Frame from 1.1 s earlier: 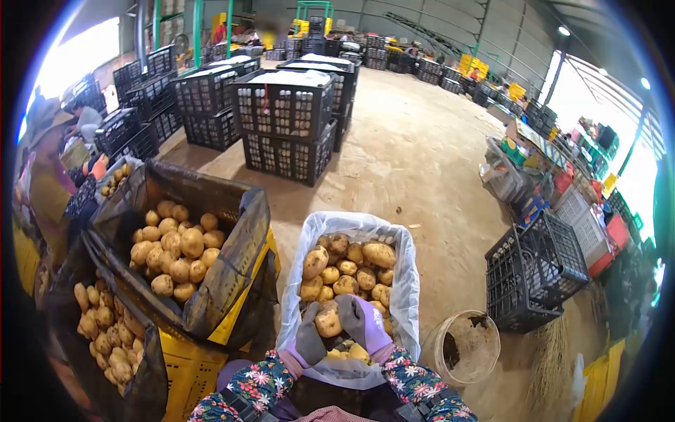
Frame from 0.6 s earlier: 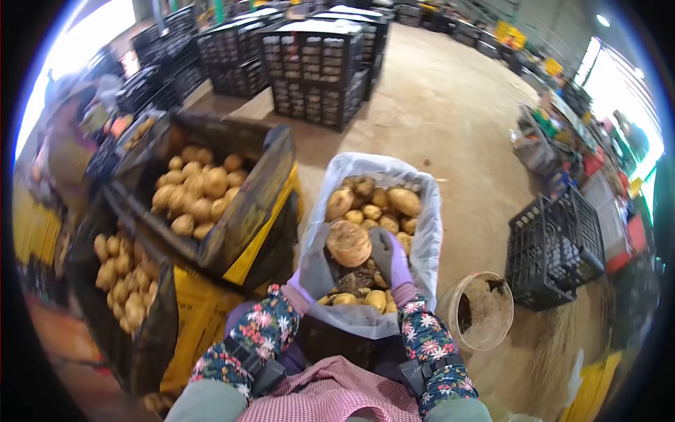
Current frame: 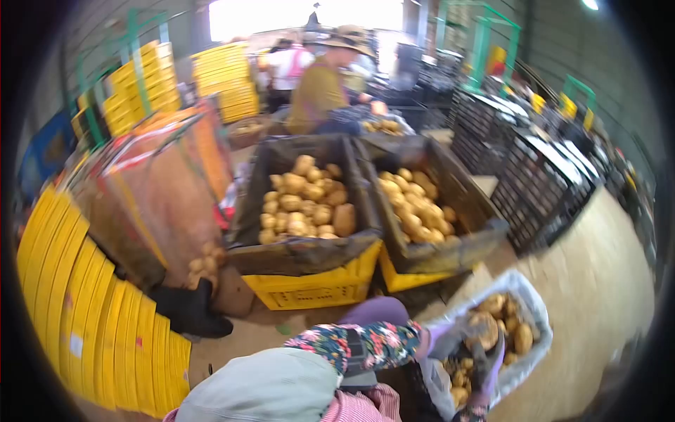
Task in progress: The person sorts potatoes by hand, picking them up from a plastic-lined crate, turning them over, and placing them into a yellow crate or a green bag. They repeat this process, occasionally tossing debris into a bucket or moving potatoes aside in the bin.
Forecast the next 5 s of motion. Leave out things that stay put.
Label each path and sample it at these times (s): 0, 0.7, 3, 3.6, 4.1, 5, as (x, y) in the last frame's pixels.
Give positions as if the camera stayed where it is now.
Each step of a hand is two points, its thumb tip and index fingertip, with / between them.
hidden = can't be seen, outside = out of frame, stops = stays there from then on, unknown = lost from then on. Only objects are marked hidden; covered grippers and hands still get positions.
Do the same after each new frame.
large brown potato: (480, 330) (204, 80) hidden hidden hidden hidden
round yellow potato: hidden hidden (495, 341) (494, 343) (485, 322) hidden
left hand: (476, 327)/(483, 320) (190, 75)/(206, 70) (493, 348)/(504, 326) (491, 349)/(503, 329) (483, 310)/(489, 316) (484, 281)/(484, 288)
right hand: (473, 343)/(492, 324) (459, 308)/(484, 293) (508, 341)/(492, 345) (496, 344)/(496, 338) (488, 324)/(496, 316) (442, 346)/(450, 340)

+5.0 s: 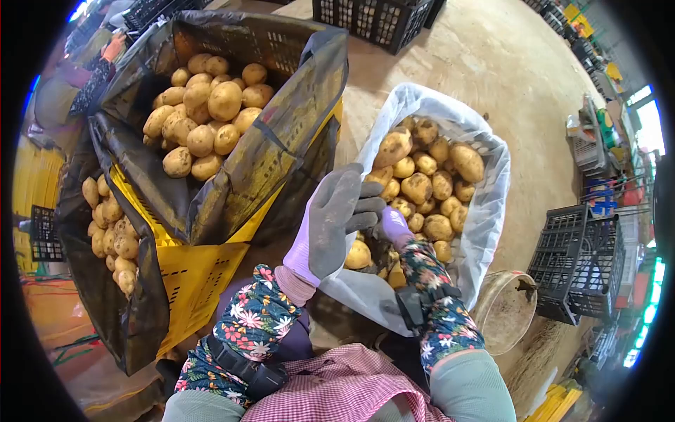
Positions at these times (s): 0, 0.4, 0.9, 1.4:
left hand: (348, 175)/(359, 168) (418, 229)/(416, 211) (411, 249)/(424, 225) (428, 238)/(439, 221)
right hand: (370, 225)/(373, 210) (456, 251)/(434, 233) (456, 254)/(442, 231) (467, 235)/(452, 227)

